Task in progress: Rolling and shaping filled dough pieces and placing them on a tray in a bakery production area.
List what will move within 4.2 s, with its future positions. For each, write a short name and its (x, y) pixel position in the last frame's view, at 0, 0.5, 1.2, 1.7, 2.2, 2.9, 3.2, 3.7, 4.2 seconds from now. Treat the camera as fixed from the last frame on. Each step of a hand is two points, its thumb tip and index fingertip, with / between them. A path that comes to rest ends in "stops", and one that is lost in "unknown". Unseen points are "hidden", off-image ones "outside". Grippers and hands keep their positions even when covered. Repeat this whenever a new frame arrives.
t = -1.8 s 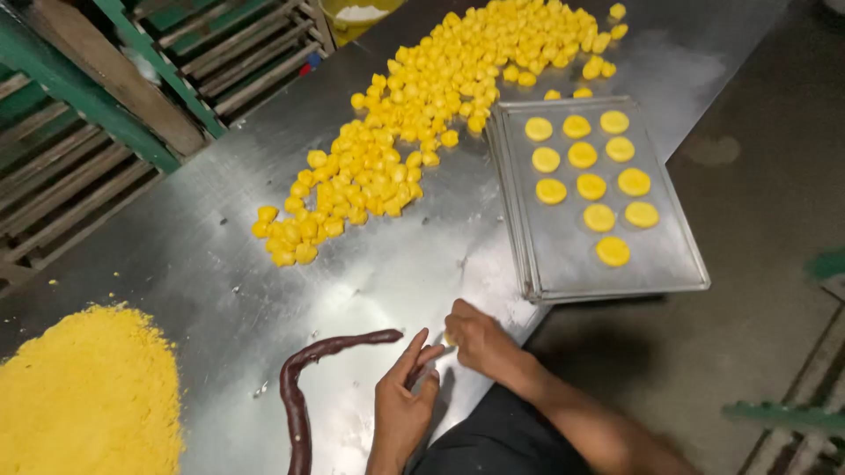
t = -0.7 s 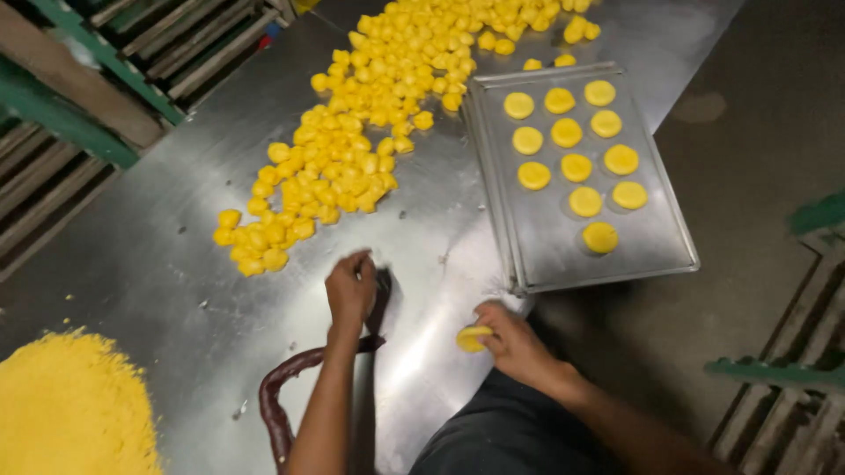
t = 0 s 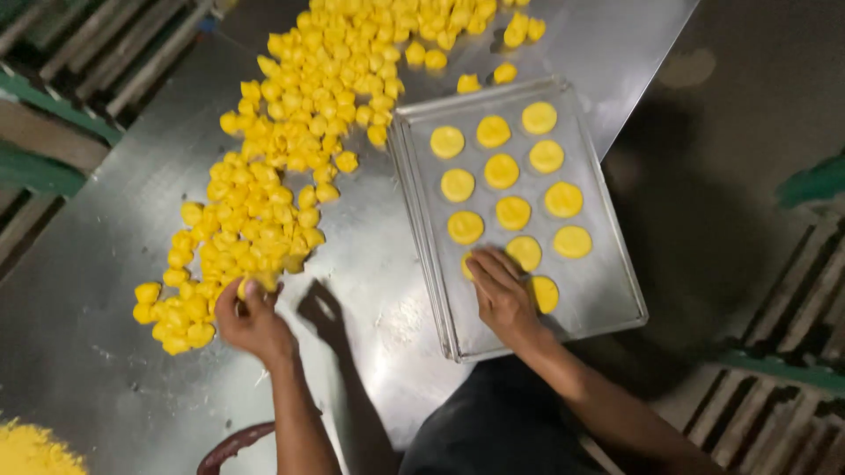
yellow dough piece: (251, 288) (286, 410) outside outside (273, 456) (356, 367) (369, 374) (368, 387) hidden
dark purple filling rope: (218, 455) (218, 455) (218, 455) outside (214, 440) stops
left hand: (249, 286)/(240, 281) (282, 415)/(274, 398) outside outside outside/(275, 442) (358, 362)/(342, 353) (372, 378)/(365, 370) (365, 409)/(352, 372) (302, 461)/(296, 436)
right hand: (477, 281)/(471, 264) (478, 285)/(478, 251) (417, 338)/(408, 327) (290, 443)/(282, 432) (314, 438)/(312, 423) (366, 376)/(353, 359) (379, 377)/(364, 373) (379, 388)/(370, 387) (350, 349)/(359, 308)

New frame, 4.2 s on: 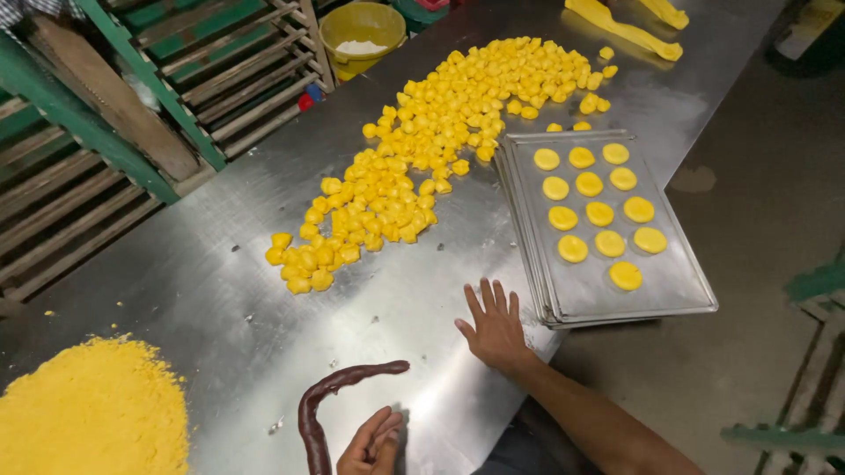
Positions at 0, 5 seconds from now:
right hand: (461, 321)/(471, 289) (497, 314)/(473, 296)

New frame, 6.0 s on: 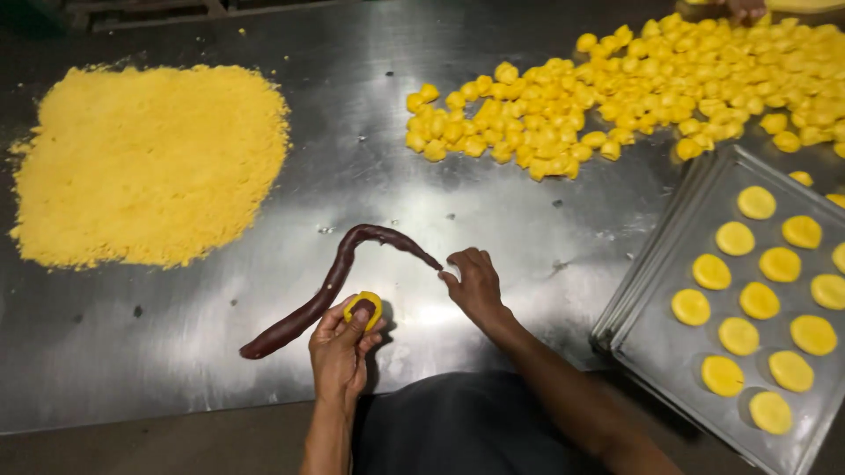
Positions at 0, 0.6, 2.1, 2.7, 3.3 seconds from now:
yellow dough piece: (363, 311) (413, 285) (506, 326) (511, 330) (516, 332)
left hand: (363, 312)/(357, 298) (413, 296)/(410, 268) (486, 312)/(500, 300) (453, 291)/(467, 284) (464, 309)/(475, 299)
right hand: (444, 275)/(448, 263) (457, 293)/(451, 287) (503, 324)/(505, 320) (520, 268)/(564, 243) (519, 336)/(534, 323)

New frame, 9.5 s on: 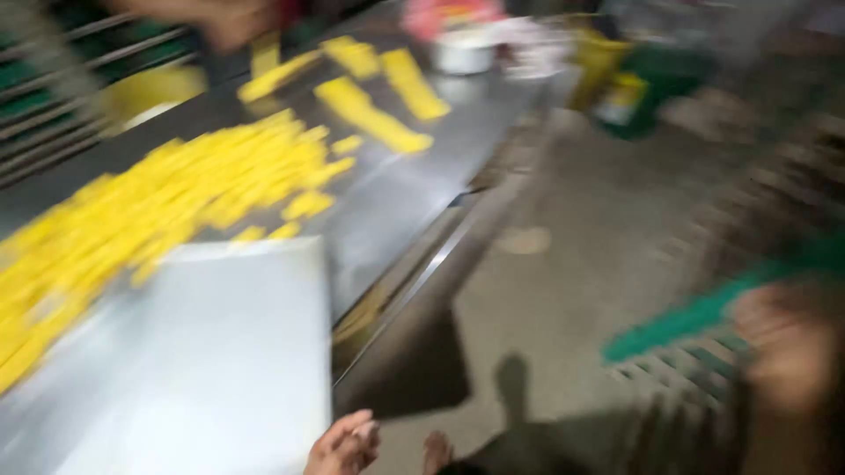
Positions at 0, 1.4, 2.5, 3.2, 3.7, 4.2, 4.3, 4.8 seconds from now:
left hand: (346, 444)/(351, 430) outside outside outside outside outside outside outside
right hand: (690, 306)/(684, 296) outside outside outside outside outside outside outside

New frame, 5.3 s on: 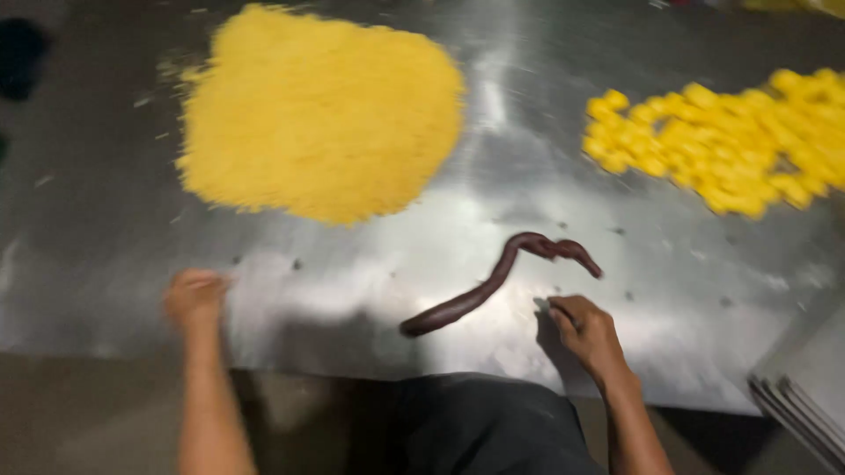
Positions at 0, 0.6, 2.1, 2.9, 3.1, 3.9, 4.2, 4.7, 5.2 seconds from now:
dark purple filling rope: (506, 263) (556, 248) (506, 294) (591, 277) (603, 305) (587, 312) (588, 316) (584, 317) (577, 314)
left hand: (221, 281)/(214, 284) (531, 257)/(526, 242) (469, 287)/(470, 271) (550, 249)/(518, 227) (563, 310)/(535, 282) (636, 328)/(639, 295) (643, 319)/(646, 312) (681, 309)/(679, 304) (611, 315)/(615, 310)
right hand: (554, 311)/(553, 300) (571, 267)/(573, 249) (500, 303)/(496, 297) (598, 297)/(604, 257) (641, 340)/(633, 295) (641, 320)/(641, 311) (665, 321)/(668, 317) (694, 322)/(694, 307) (685, 318)/(684, 306)

